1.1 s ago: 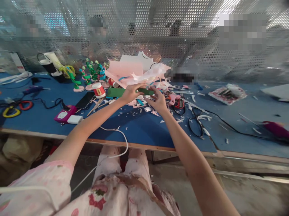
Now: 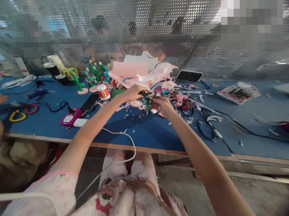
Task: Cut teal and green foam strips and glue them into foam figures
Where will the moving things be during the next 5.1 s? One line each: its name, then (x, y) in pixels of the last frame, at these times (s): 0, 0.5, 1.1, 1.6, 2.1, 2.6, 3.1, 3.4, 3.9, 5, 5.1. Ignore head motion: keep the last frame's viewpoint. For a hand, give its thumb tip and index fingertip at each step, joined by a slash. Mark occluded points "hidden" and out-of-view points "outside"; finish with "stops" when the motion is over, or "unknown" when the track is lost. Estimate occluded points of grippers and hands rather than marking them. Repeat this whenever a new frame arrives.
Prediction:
narrow green foam strip: (148, 98) (150, 95) (144, 94) (142, 88) (134, 82) (137, 90) (138, 93) (146, 98) (137, 83) (133, 81) (137, 89)
left hand: (141, 97)/(151, 92) (141, 97)/(141, 96) (129, 93)/(135, 92) (127, 84)/(127, 84) (121, 71)/(118, 67) (138, 83)/(137, 79) (134, 73)/(133, 68) (139, 78)/(137, 74) (127, 68)/(122, 68) (137, 81)/(134, 77) (139, 94)/(139, 89)
right hand: (151, 99)/(151, 98) (157, 99)/(155, 100) (157, 102)/(155, 98) (167, 94)/(166, 94) (154, 99)/(154, 99) (161, 93)/(157, 91) (143, 108)/(149, 92) (160, 93)/(139, 101) (151, 100)/(152, 93) (161, 90)/(152, 95) (166, 87)/(155, 92)

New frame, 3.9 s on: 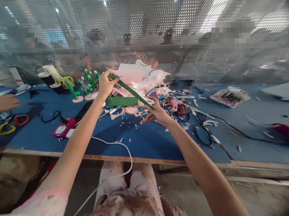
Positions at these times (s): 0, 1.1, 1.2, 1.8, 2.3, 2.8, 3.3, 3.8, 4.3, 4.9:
narrow green foam strip: (131, 91) (127, 89) (131, 97) (149, 103) (150, 100) (142, 109) (145, 102) (146, 101) (149, 102) (143, 99)
left hand: (121, 77)/(116, 76) (130, 89)/(128, 85) (133, 102)/(133, 97) (143, 115)/(143, 113) (143, 113)/(143, 110) (144, 103)/(139, 102) (143, 108)/(139, 100) (141, 106)/(138, 100) (143, 110)/(142, 103) (134, 96)/(136, 96)
right hand: (146, 107)/(146, 100) (155, 97)/(147, 101) (160, 94)/(150, 99) (156, 97)/(154, 97) (161, 94)/(155, 96) (145, 106)/(141, 101) (150, 102)/(148, 98) (154, 100)/(151, 101) (167, 93)/(156, 94) (155, 97)/(153, 98)

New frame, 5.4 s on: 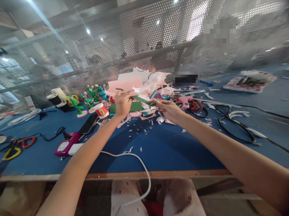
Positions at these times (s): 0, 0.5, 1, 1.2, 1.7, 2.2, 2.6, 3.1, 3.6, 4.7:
narrow green foam strip: (144, 101) (144, 101) (145, 96) (142, 96) (149, 96) (147, 96) (147, 96) (151, 101) (152, 101) (157, 102)
left hand: (132, 97)/(135, 95) (136, 96)/(139, 95) (139, 104)/(146, 93) (151, 104)/(155, 97) (151, 104)/(152, 103) (145, 99)/(145, 102) (147, 98)/(149, 106) (150, 104)/(147, 96) (154, 107)/(148, 97) (157, 111)/(154, 101)
right hand: (155, 101)/(156, 105) (151, 108)/(153, 109) (151, 105)/(152, 106) (150, 107)/(151, 107) (149, 109)/(149, 109) (149, 108)/(151, 111) (148, 108)/(151, 111) (147, 110)/(150, 111) (148, 109)/(152, 112) (156, 103)/(157, 100)

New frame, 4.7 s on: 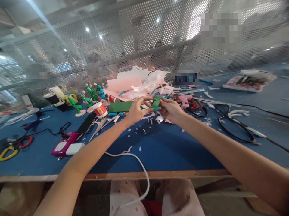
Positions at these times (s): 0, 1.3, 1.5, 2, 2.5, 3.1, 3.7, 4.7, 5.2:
narrow green foam strip: (157, 101) (147, 101) (147, 101) (146, 101) (145, 100) (147, 100) (151, 105) (147, 102) (142, 93)
left hand: (156, 110)/(153, 100) (146, 94)/(155, 108) (153, 102)/(152, 106) (152, 105)/(150, 106) (150, 103)/(149, 104) (152, 103)/(151, 104) (151, 109)/(152, 108) (147, 98)/(146, 99) (145, 98)/(145, 98)
right hand: (155, 103)/(156, 99) (151, 104)/(151, 102) (149, 108)/(150, 110) (147, 110)/(148, 111) (146, 110)/(146, 109) (158, 95)/(149, 101) (167, 89)/(154, 94) (146, 112)/(148, 110) (157, 96)/(148, 99)

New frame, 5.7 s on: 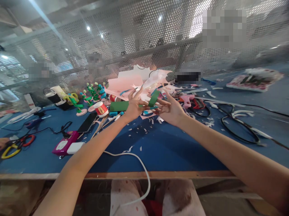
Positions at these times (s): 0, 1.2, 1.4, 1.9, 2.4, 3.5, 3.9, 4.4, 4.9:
narrow green foam strip: (154, 98) (149, 91) (149, 96) (151, 106) (143, 96) (150, 106) (148, 101) (150, 104) (148, 111)
right hand: (165, 91)/(152, 100) (151, 106)/(151, 103) (163, 97)/(155, 100) (155, 102)/(155, 105) (148, 109)/(150, 109) (153, 105)/(155, 107) (152, 106)/(154, 107) (149, 110)/(150, 106) (156, 112)/(148, 106)

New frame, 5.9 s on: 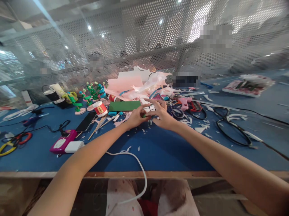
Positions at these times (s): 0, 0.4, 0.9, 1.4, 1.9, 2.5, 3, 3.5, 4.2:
left hand: (150, 118)/(150, 105) (151, 119)/(149, 110) (150, 121)/(152, 117) (151, 121)/(150, 121) (145, 114)/(148, 115) (144, 111)/(144, 112) stops
right hand: (155, 119)/(144, 119) (158, 117)/(144, 116) (160, 117)/(147, 119) (159, 116)/(146, 120) (157, 116)/(143, 115) (151, 121)/(141, 114) (155, 116)/(147, 110) (155, 115)/(148, 112) (150, 119)/(141, 115)

